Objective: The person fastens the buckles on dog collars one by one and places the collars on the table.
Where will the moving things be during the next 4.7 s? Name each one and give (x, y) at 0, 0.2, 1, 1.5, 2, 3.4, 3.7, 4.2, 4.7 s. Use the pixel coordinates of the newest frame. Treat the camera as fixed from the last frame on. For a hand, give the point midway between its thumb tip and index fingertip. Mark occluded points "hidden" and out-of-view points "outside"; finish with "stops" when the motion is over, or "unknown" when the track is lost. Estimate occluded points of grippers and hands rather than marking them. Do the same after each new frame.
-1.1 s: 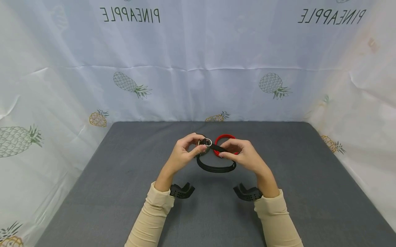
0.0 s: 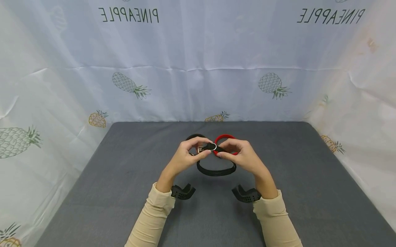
right hand: (218, 155) (216, 155) (212, 150) (213, 150) (214, 149) (215, 149) (213, 149) stops

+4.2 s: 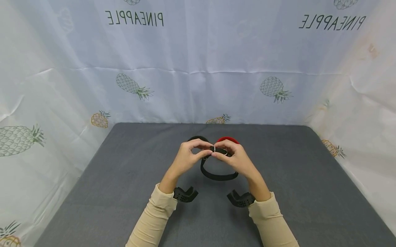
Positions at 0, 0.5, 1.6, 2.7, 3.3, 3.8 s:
left hand: (212, 152) (212, 151) (202, 142) (201, 140) (210, 146) (214, 151)

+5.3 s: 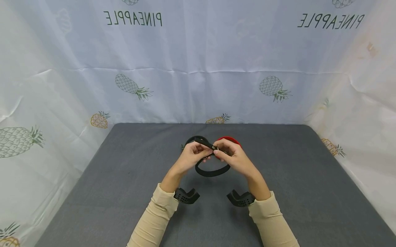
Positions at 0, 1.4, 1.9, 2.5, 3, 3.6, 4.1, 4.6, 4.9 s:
right hand: (213, 152) (217, 154) (214, 153) (219, 145) (223, 142) (222, 142) (223, 141) (219, 146) (220, 148)

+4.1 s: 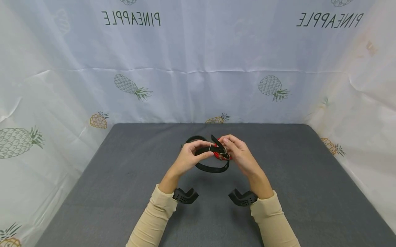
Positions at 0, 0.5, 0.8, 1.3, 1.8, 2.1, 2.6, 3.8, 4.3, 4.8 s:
right hand: (222, 141) (218, 146) (219, 148) (219, 151) (218, 152) (219, 154) (219, 154) (216, 151) stops

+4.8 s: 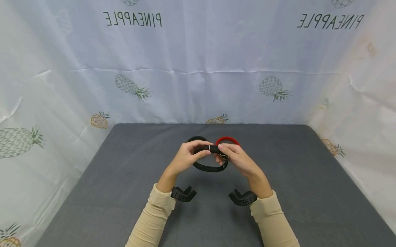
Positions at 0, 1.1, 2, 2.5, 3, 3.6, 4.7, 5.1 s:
black dog collar: (210, 158) (210, 157) (209, 153) (211, 153) (212, 152) (216, 150) (236, 142) (243, 143)
left hand: (212, 151) (211, 149) (207, 144) (207, 144) (205, 143) (200, 141) (198, 140) (196, 139)
right hand: (217, 152) (219, 152) (222, 148) (224, 150) (225, 149) (228, 149) (245, 148) (251, 150)

